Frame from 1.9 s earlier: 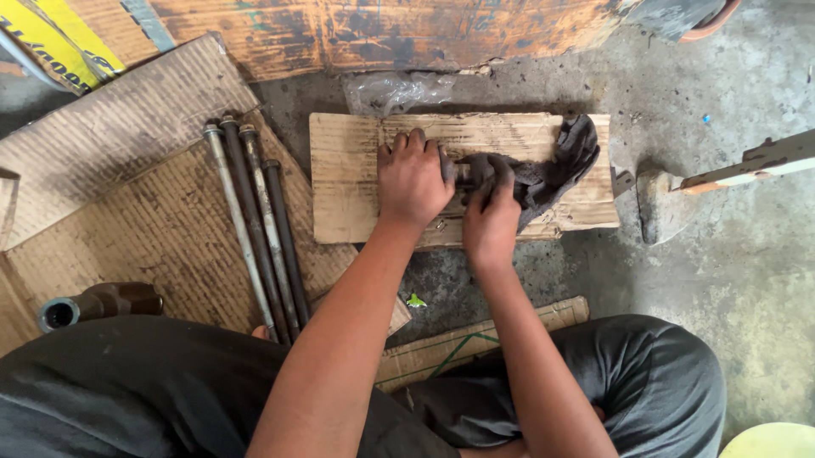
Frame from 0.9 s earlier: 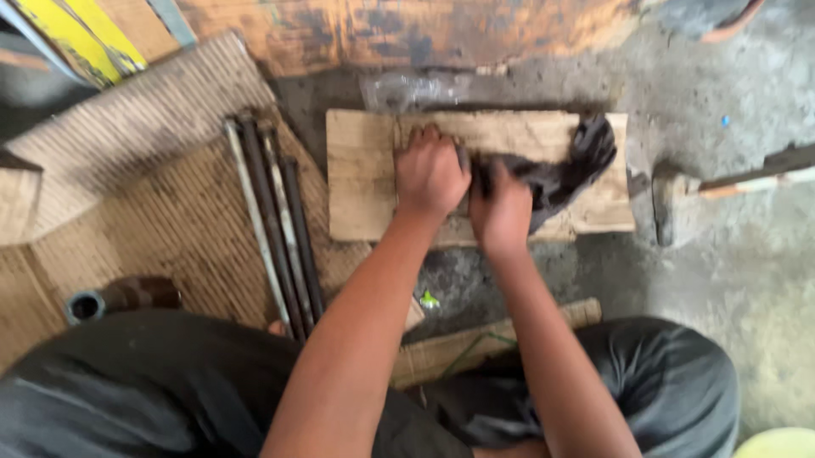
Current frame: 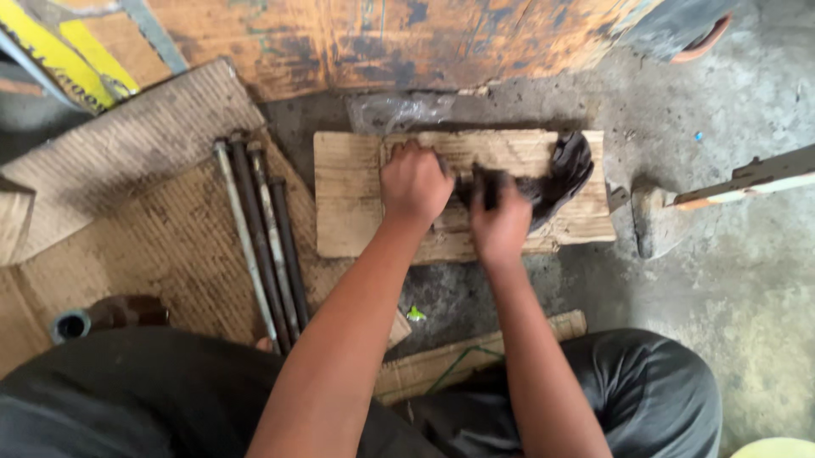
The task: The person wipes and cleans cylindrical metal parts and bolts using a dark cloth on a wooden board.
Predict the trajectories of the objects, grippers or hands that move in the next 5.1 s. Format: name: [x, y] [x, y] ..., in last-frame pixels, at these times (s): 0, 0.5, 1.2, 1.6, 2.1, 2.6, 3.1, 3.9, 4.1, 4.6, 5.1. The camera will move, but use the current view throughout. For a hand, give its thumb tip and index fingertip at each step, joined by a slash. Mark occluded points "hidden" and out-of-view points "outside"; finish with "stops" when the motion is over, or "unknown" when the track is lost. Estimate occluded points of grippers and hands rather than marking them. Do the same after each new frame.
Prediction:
cylindrical metal part: [438, 190] [438, 183] [441, 181] [442, 173] [440, 177] [442, 180] [441, 182] [440, 184] [440, 181] [438, 179] [441, 187]
dark cloth: [548, 191] [545, 188] [547, 190] [547, 186] [529, 190] [542, 189] stops
thin metal scraper: [476, 174] [462, 174] [461, 173] [468, 169] [530, 177] [461, 181] [461, 181] [460, 188] [460, 183] [480, 167] [464, 179]
right hand: [478, 179]/[486, 178] [463, 172]/[469, 174] [460, 170]/[466, 168] [463, 159]/[471, 163] [530, 174]/[537, 169] [467, 179]/[471, 169] [464, 176]/[471, 170] [461, 189]/[462, 181] [462, 187]/[465, 183] [487, 176]/[486, 173] [471, 176]/[478, 177]

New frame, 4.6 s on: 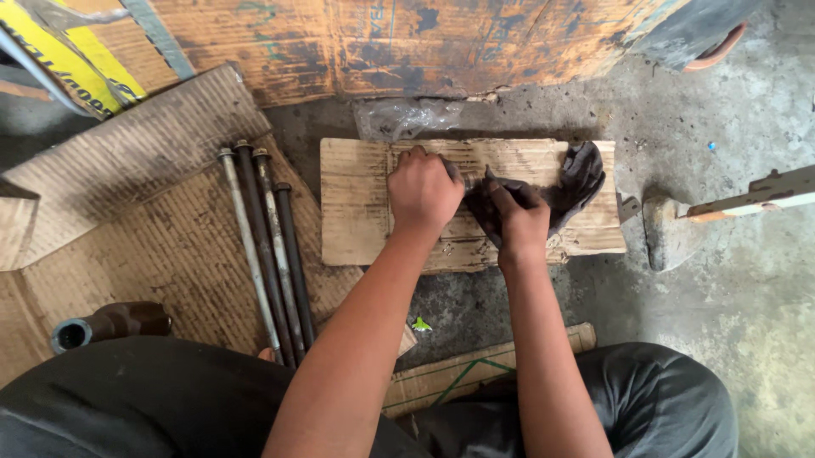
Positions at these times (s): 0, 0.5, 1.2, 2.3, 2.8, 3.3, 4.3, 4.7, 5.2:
thin metal scraper: [489, 179] [472, 193] [465, 174] [466, 184] [467, 181] [527, 165] [515, 166] [503, 169] [474, 173]
left hand: [452, 166]/[433, 172] [450, 171]/[436, 179] [451, 165]/[435, 171] [452, 166]/[439, 173] [448, 164]/[425, 164] [454, 179]/[441, 173] [458, 132]/[439, 133] [434, 210]/[432, 152] [419, 182]/[427, 164]
right hand: [496, 189]/[494, 186] [480, 190]/[487, 190] [472, 192]/[474, 184] [472, 206]/[474, 193] [466, 189]/[470, 178] [530, 182]/[530, 178] [522, 178]/[519, 178] [511, 181]/[506, 181] [486, 190]/[485, 184]

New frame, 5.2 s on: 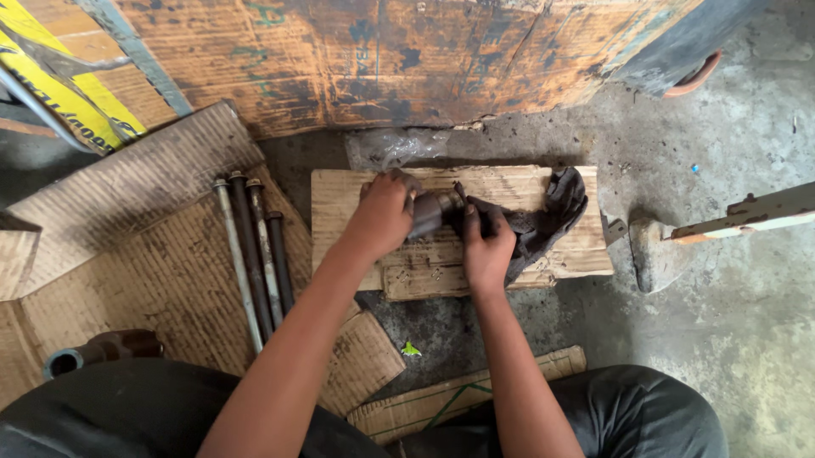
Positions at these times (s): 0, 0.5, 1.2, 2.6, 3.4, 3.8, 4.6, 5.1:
thin metal scraper: [461, 195] [469, 194] [470, 192] [469, 191] [469, 189] [467, 192] [450, 202] [443, 206]
left hand: [409, 204]/[416, 187] [361, 173]/[343, 141] [408, 222]/[406, 213] [405, 234]/[401, 193] [410, 190]/[400, 217] [404, 225]/[412, 198] [420, 238]/[413, 185] [404, 228]/[410, 186]
right hand: [473, 211]/[473, 205] [478, 208]/[477, 203] [479, 207]/[476, 203] [480, 205]/[478, 201] [481, 205]/[478, 201] [478, 206]/[476, 202] [460, 211]/[458, 213] [455, 210]/[462, 215]

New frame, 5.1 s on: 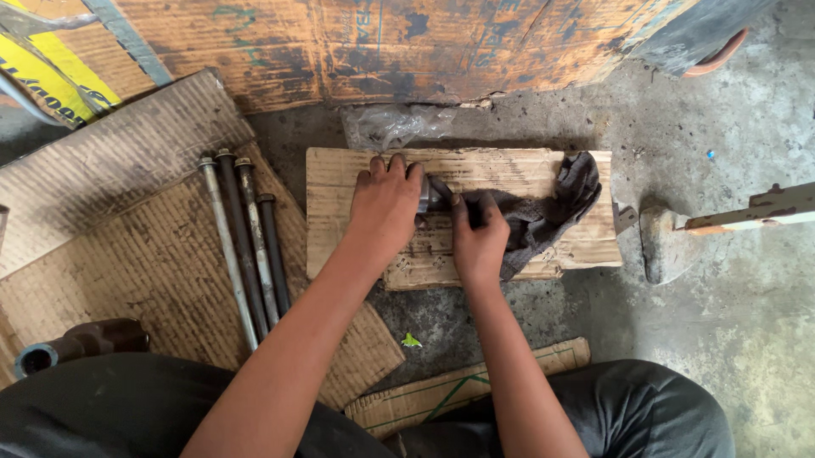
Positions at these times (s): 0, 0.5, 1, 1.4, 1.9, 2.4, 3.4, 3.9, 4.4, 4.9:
thin metal scraper: [444, 192] [437, 197] [435, 186] [486, 193] [451, 195] [475, 173] [503, 192] [452, 210] [456, 220] [509, 207]
left hand: [402, 215]/[410, 170] [412, 225]/[408, 174] [402, 207]/[409, 172] [411, 223]/[405, 171] [406, 198]/[413, 176] [409, 216]/[411, 177] [417, 230]/[424, 176] [408, 195]/[433, 161] [400, 223]/[426, 179] [400, 226]/[423, 171]
right hand: [458, 197]/[465, 202] [441, 208]/[443, 189] [438, 201]/[436, 175] [480, 222]/[487, 199] [448, 213]/[447, 194] [481, 193]/[487, 172] [507, 206]/[505, 188] [458, 215]/[458, 196] [451, 238]/[455, 206] [502, 239]/[507, 207]

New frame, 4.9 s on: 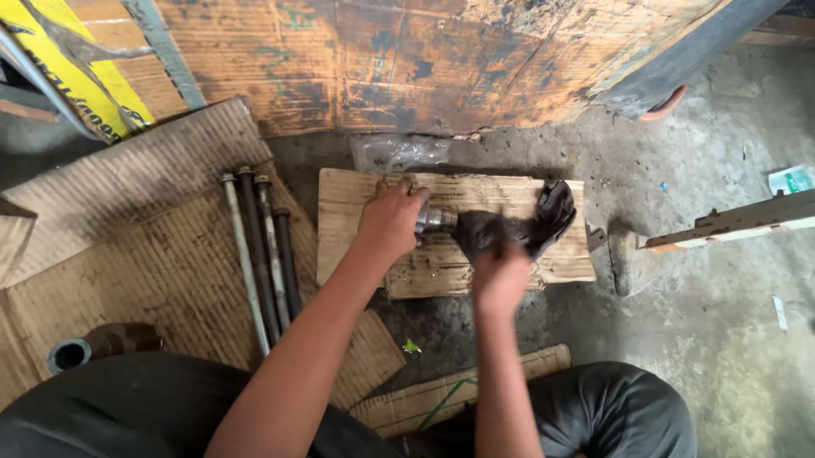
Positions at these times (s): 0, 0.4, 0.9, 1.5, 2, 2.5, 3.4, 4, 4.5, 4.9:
cylindrical metal part: [425, 220] [431, 218] [434, 218] [437, 216] [432, 222] [435, 225] [437, 230] [444, 233] [449, 216] [443, 211]
thin metal scraper: [500, 221] [515, 209] [502, 205] [496, 203] [459, 220] [462, 225] [463, 228] [525, 217] [494, 217] [468, 206]
left hand: [405, 237]/[425, 189] [421, 237]/[426, 193] [431, 242]/[435, 178] [419, 245]/[420, 198] [461, 211]/[417, 215] [442, 211]/[428, 210] [441, 224]/[432, 215] [428, 234]/[429, 217] [428, 216]/[450, 190] [438, 231]/[434, 198]
right hand: [494, 249]/[498, 221] [517, 227]/[518, 196] [501, 222]/[505, 196] [495, 218]/[499, 196] [460, 229]/[459, 212] [464, 242]/[461, 219] [474, 236]/[477, 225] [533, 223]/[528, 214] [499, 219]/[497, 208] [466, 215]/[469, 196]

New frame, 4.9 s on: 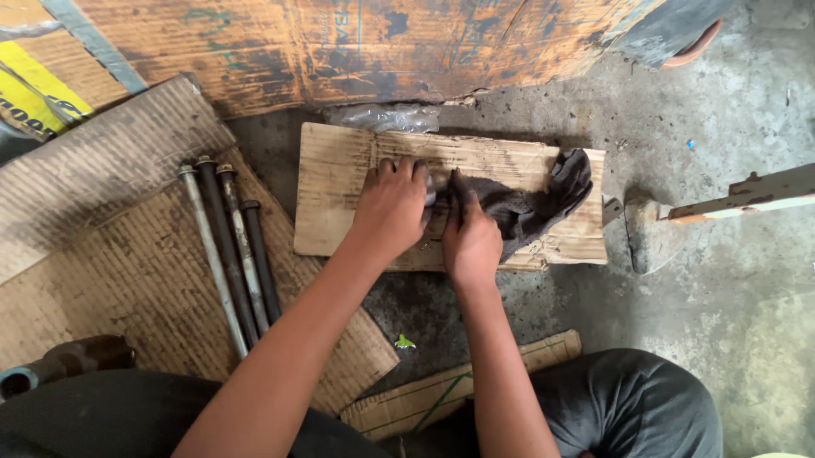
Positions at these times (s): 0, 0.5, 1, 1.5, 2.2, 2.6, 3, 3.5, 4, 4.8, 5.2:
cylindrical metal part: [427, 192] [428, 201] [428, 204] [430, 196] [431, 202] [424, 194] [420, 204] [422, 208] [424, 204] stops
thin metal scraper: [455, 186] [457, 197] [454, 197] [452, 195] [504, 175] [489, 176] [445, 191] [442, 201] [442, 195] [443, 195] [453, 196]
left hand: [422, 215]/[416, 178] [408, 223]/[423, 174] [412, 220]/[427, 179] [414, 225]/[423, 176] [414, 231]/[417, 203] [395, 212]/[420, 147] [410, 227]/[414, 170] [401, 214]/[410, 182] [404, 223]/[404, 183] stops
right hand: [452, 197]/[456, 174] [458, 208]/[454, 187] [459, 205]/[453, 185] [457, 212]/[453, 188] [509, 194]/[511, 165] [493, 193]/[494, 166] [452, 209]/[446, 178] [442, 211]/[440, 187] [447, 218]/[443, 184] [460, 212]/[461, 184] [454, 213]/[452, 186]

